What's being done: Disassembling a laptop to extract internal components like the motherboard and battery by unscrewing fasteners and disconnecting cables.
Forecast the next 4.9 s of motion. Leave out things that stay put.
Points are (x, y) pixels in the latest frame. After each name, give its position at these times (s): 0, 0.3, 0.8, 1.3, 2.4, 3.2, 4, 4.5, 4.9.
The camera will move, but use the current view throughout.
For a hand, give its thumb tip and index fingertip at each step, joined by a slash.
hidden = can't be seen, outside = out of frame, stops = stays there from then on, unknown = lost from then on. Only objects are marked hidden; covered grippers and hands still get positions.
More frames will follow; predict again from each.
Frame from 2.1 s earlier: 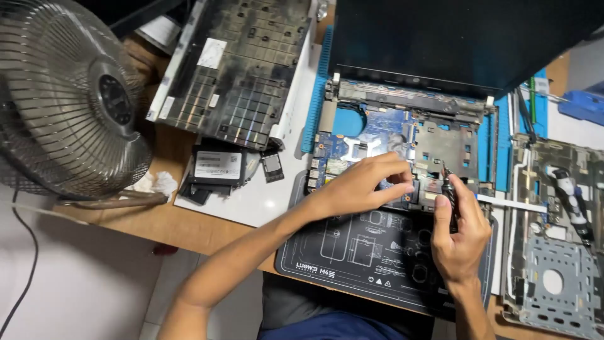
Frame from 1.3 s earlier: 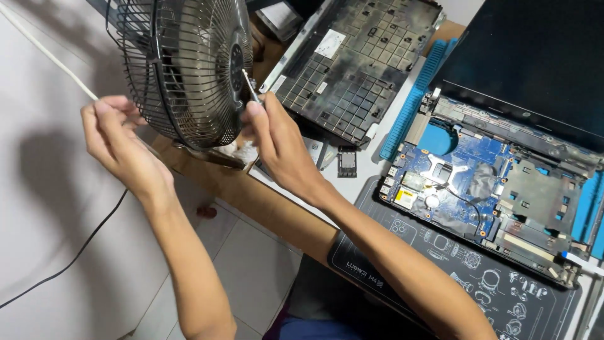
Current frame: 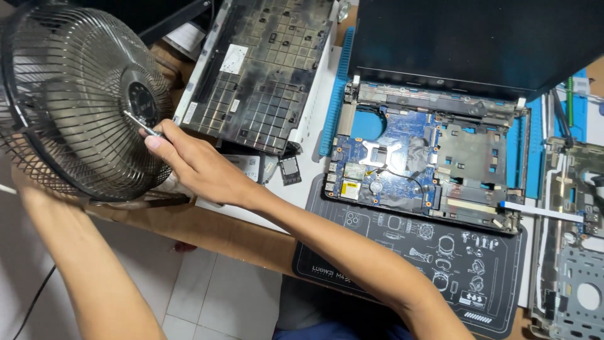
precision screwdriver with black handle: (149, 130) (255, 151) (376, 145) (376, 135) (479, 174) (441, 147) (368, 182) (363, 182) (360, 182)
metal cage desk fan: (109, 116) (127, 119) (163, 125) stops
right hand: (152, 143)/(153, 150) (251, 163)/(242, 161) (346, 159)/(356, 134) (367, 145)/(359, 129) (467, 175)/(473, 160) (428, 151)/(432, 144) (369, 188)/(367, 168) (367, 188)/(363, 166) (362, 187)/(361, 165)

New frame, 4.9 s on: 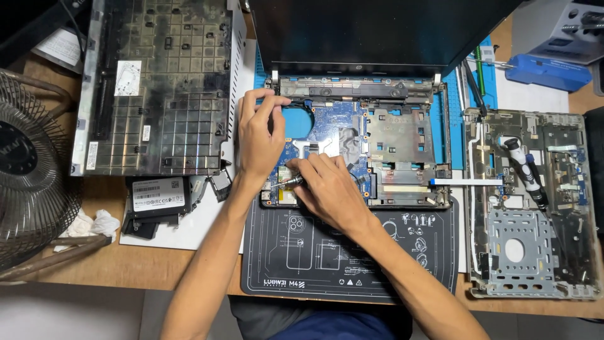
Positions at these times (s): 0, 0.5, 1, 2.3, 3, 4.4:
precision screwdriver with black handle: (293, 181) (295, 182) (342, 167) (463, 152) (381, 125) (405, 121)
thin black antenna wire: hidden hidden (325, 167) (415, 196) stops
right hand: (297, 186)/(291, 164) (299, 187)/(294, 173) (333, 166)/(331, 165) (454, 153)/(454, 135) (368, 122)/(368, 119) (402, 117)/(421, 110)

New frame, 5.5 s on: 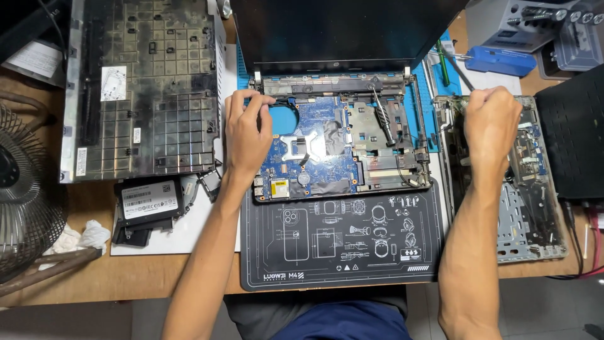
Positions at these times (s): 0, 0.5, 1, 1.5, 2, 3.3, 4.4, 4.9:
black tweezers: (458, 71) (430, 115) (424, 100) (349, 104) (342, 110) (334, 120) stops
left hand: (262, 108)/(272, 103) (262, 108)/(272, 104) (263, 108)/(273, 108) (264, 108)/(273, 108) (285, 100)/(292, 93) (278, 86)/(284, 100) (284, 90)/(287, 98) (289, 95)/(287, 94)
right hand: (489, 96)/(482, 114) (452, 86)/(467, 99) (403, 94)/(412, 100) (333, 97)/(336, 102) (327, 106)/(331, 105) (321, 119)/(325, 118) stops

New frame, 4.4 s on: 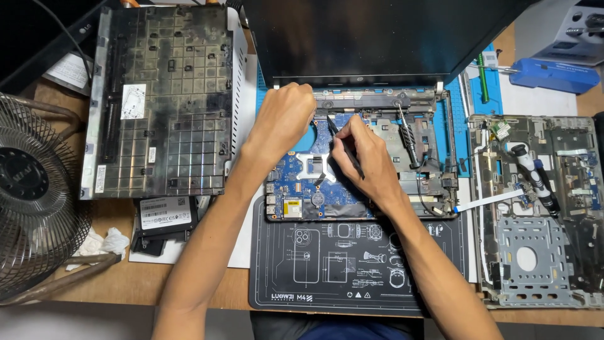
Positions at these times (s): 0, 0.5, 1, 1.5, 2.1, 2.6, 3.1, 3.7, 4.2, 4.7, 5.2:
black tweezers: (345, 147) (345, 146) (346, 146) (349, 145) (373, 138) (371, 137) (361, 140) (356, 144) stops
left hand: (301, 105)/(303, 114) (306, 111)/(303, 111) (301, 108)/(302, 113) (297, 107)/(312, 107) (308, 119)/(310, 107) (304, 105)/(305, 99) (313, 109)/(316, 101) (317, 109)/(325, 88) (321, 109)/(327, 87) (321, 110)/(326, 87) (320, 112)/(323, 91)
right hand: (335, 141)/(338, 142) (336, 141)/(336, 142) (334, 141)/(336, 142) (337, 137)/(340, 138) (362, 121)/(366, 122) (362, 120)/(366, 121) (347, 129)/(352, 127) (343, 138)/(349, 137) stops

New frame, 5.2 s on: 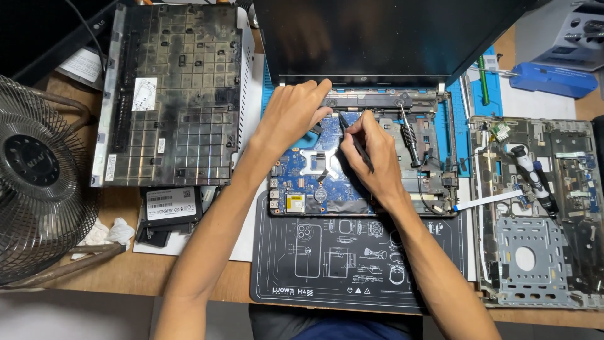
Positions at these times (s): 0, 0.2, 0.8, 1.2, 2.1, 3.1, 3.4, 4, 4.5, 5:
black tweezers: (357, 143) (356, 143) (356, 142) (359, 140) (373, 134) stops
black display cable: (317, 127) (317, 129) (316, 128) (317, 132) hidden (322, 121) (333, 104) (329, 117) stops
left hand: (325, 110)/(327, 89) (324, 110)/(327, 90) (325, 107)/(324, 93) (327, 107)/(327, 90) (327, 106)/(336, 107) (323, 81)/(323, 85) (336, 109)/(335, 100) (324, 128)/(328, 113) stops
right hand: (347, 136)/(349, 135) (347, 136)/(348, 136) (348, 136)/(349, 136) (349, 129)/(353, 131) (361, 116)/(365, 120) stops

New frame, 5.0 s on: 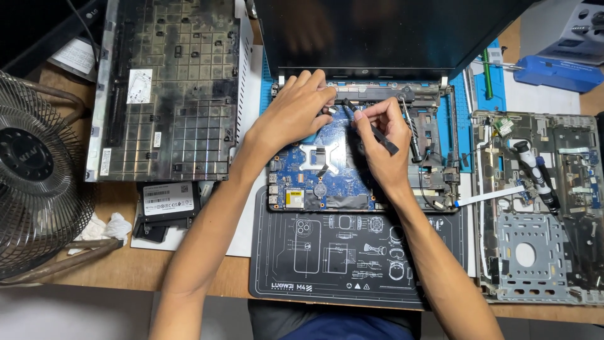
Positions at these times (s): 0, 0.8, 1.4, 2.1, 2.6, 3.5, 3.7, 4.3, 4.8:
right hand: (359, 111)/(363, 115) (365, 110)/(362, 98) (364, 109)/(360, 100) (363, 109)/(359, 103) (363, 109)/(359, 104) (360, 111)/(356, 105) (360, 111)/(354, 106) (356, 114)/(351, 109) (354, 116)/(350, 113)

